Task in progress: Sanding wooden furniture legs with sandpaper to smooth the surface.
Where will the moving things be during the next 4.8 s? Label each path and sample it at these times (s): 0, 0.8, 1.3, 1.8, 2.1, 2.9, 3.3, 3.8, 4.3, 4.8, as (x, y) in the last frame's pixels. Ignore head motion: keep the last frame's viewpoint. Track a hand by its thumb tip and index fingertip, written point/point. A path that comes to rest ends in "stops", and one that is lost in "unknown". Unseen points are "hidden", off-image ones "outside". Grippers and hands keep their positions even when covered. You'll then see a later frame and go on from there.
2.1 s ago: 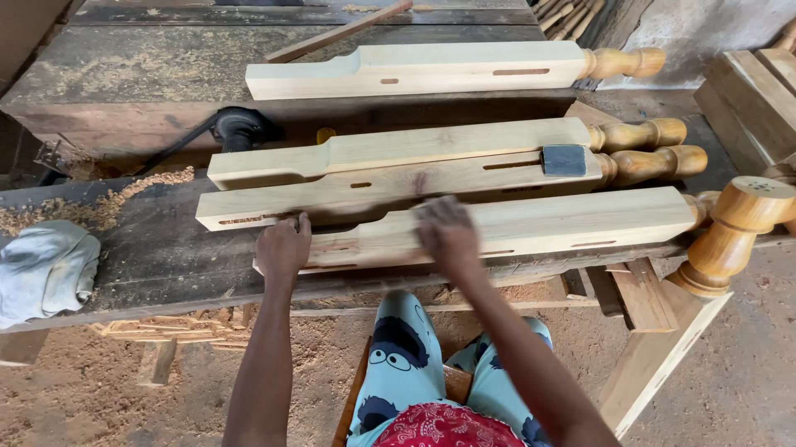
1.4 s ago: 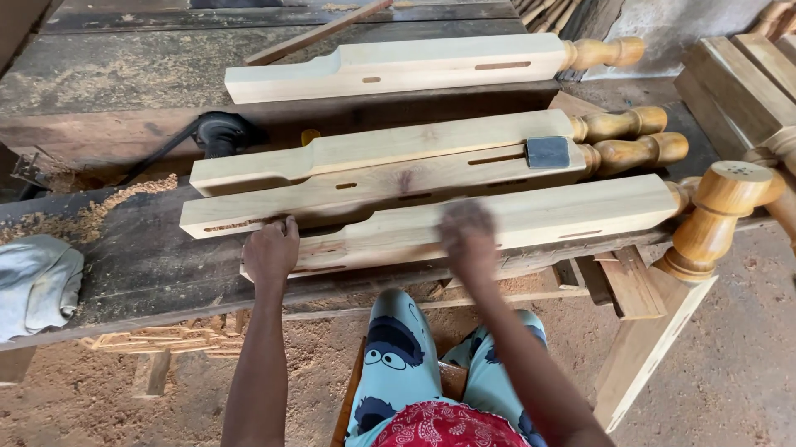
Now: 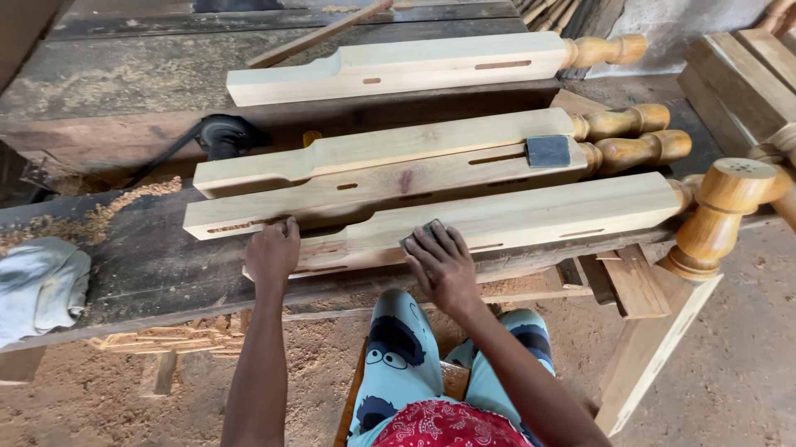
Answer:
small dark piece of sandpaper: (425, 236) (554, 204) (462, 217) (436, 208) (341, 219) (389, 211) (470, 194) (657, 168) (387, 227) (646, 194)
right hand: (409, 259)/(408, 243) (533, 203)/(537, 204) (444, 234)/(445, 226) (413, 222)/(419, 205) (321, 241)/(326, 224) (370, 228)/(372, 212) (454, 203)/(455, 203) (640, 164)/(653, 171) (369, 251)/(370, 231) (628, 199)/(634, 197)

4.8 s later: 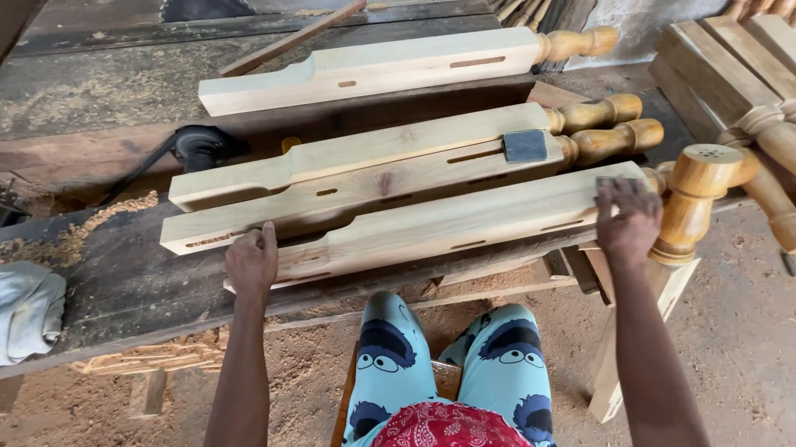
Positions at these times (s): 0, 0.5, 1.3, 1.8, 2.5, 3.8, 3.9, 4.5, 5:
pale wooden furniture leg with slots and turned foot: (453, 221) (454, 224) (450, 236) (447, 232) (448, 228) (442, 237) (440, 234) (442, 234) (448, 230)
small dark piece of sandpaper: (618, 186) (627, 185) (608, 177) (581, 183) (570, 184) (437, 231) (436, 227) (607, 184) (609, 179)
left hand: (269, 225)/(266, 251) (458, 250)/(436, 199) (460, 236)/(458, 211) (448, 226)/(440, 222) (453, 255)/(449, 193) (274, 232)/(266, 234) (273, 233)/(261, 245) (242, 237)/(231, 272) (246, 235)/(249, 248)
right hand: (602, 191)/(607, 189) (611, 188)/(619, 183) (595, 183)/(599, 171) (573, 193)/(573, 179) (556, 195)/(561, 182) (423, 249)/(420, 231) (420, 251)/(416, 232) (590, 187)/(592, 178) (594, 180)/(600, 176)

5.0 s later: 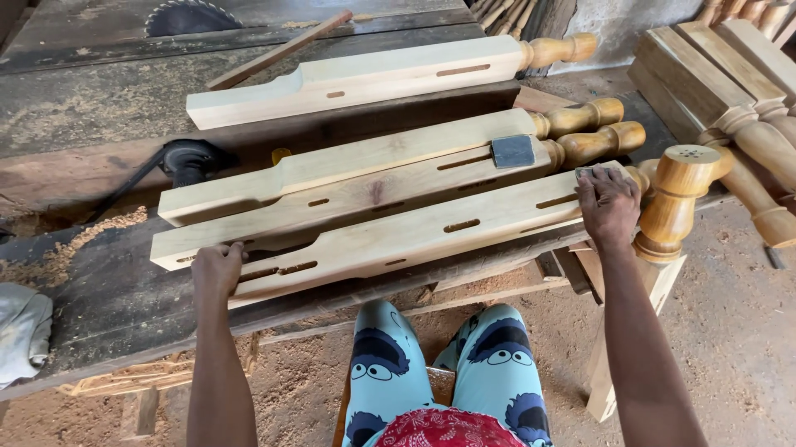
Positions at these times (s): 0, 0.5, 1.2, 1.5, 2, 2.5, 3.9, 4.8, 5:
small dark piece of sandpaper: (596, 178) (475, 206) (580, 184) (461, 204) (459, 203) (457, 203) (512, 194) (612, 167) (603, 169)
right hand: (581, 180)/(586, 176) (457, 218)/(456, 206) (561, 181)/(574, 170) (445, 225)/(444, 209) (438, 219)/(443, 200) (436, 219)/(439, 200) (495, 208)/(491, 190) (586, 166)/(592, 154) (583, 166)/(592, 157)

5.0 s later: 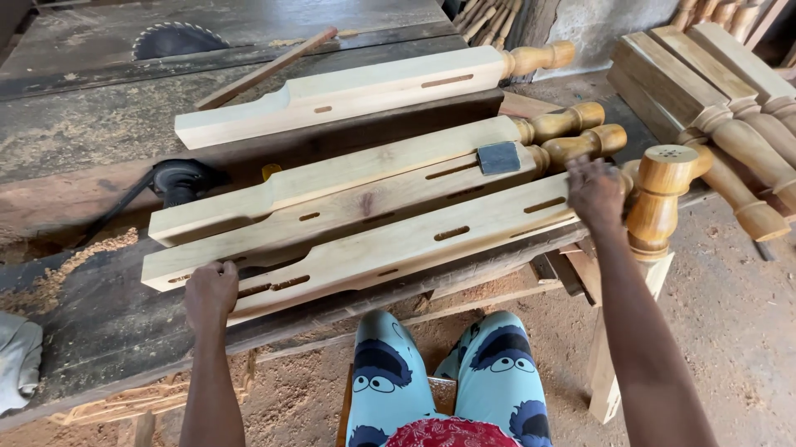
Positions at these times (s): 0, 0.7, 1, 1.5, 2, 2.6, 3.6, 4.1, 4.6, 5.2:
small dark piece of sandpaper: (587, 169) (603, 171) (492, 211) (606, 179) (523, 219) (550, 209) (485, 234) (602, 192) (461, 232) (603, 186)
right hand: (567, 167)/(575, 158) (584, 176)/(592, 163) (473, 224)/(468, 211) (597, 182)/(593, 173) (510, 236)/(506, 221) (541, 207)/(536, 204) (473, 238)/(465, 227) (588, 192)/(581, 189) (449, 237)/(442, 234) (586, 187)/(586, 182)

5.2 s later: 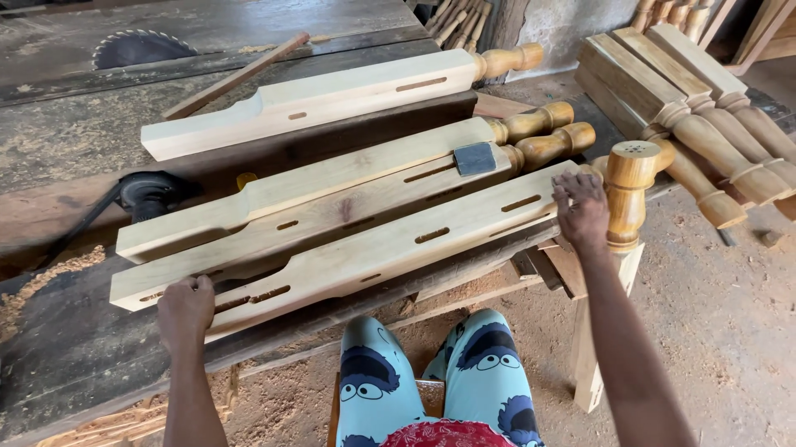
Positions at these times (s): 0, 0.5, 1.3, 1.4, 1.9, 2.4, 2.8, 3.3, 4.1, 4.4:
small dark piece of sandpaper: (571, 185) (439, 225) (464, 222) (490, 216) (545, 178) (516, 201) (540, 181) (466, 207) (417, 226) (515, 188)
right hand: (555, 186)/(555, 182) (422, 241)/(417, 224) (458, 233)/(449, 221) (473, 226)/(467, 223) (530, 179)/(532, 166) (503, 211)/(496, 203) (520, 181)/(523, 169) (448, 222)/(442, 209) (405, 246)/(401, 227) (496, 194)/(496, 185)

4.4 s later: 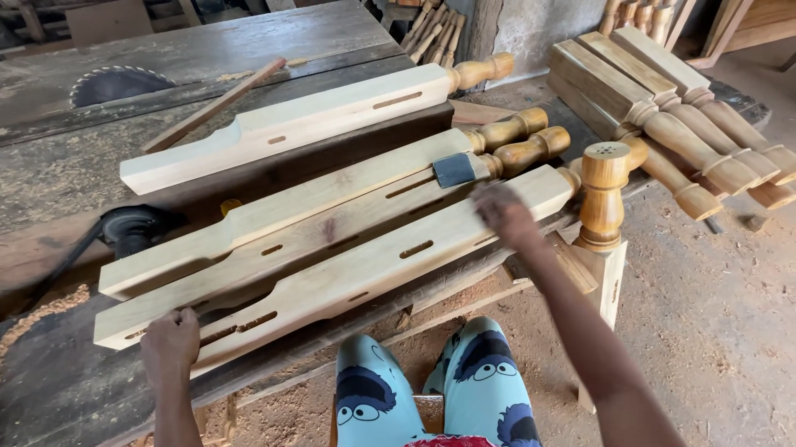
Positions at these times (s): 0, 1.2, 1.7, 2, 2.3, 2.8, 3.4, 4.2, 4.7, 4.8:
small dark piece of sandpaper: (491, 199) (506, 184) (540, 174) (458, 212) (534, 187) (433, 236) (562, 187) (490, 229) (454, 238) (412, 258)
right hand: (473, 206)/(473, 197) (493, 190)/(490, 180) (525, 174)/(531, 166) (443, 230)/(441, 214) (517, 192)/(514, 180) (415, 249)/(413, 245) (547, 189)/(541, 186) (480, 236)/(470, 243) (448, 240)/(433, 241) (392, 277)/(387, 260)

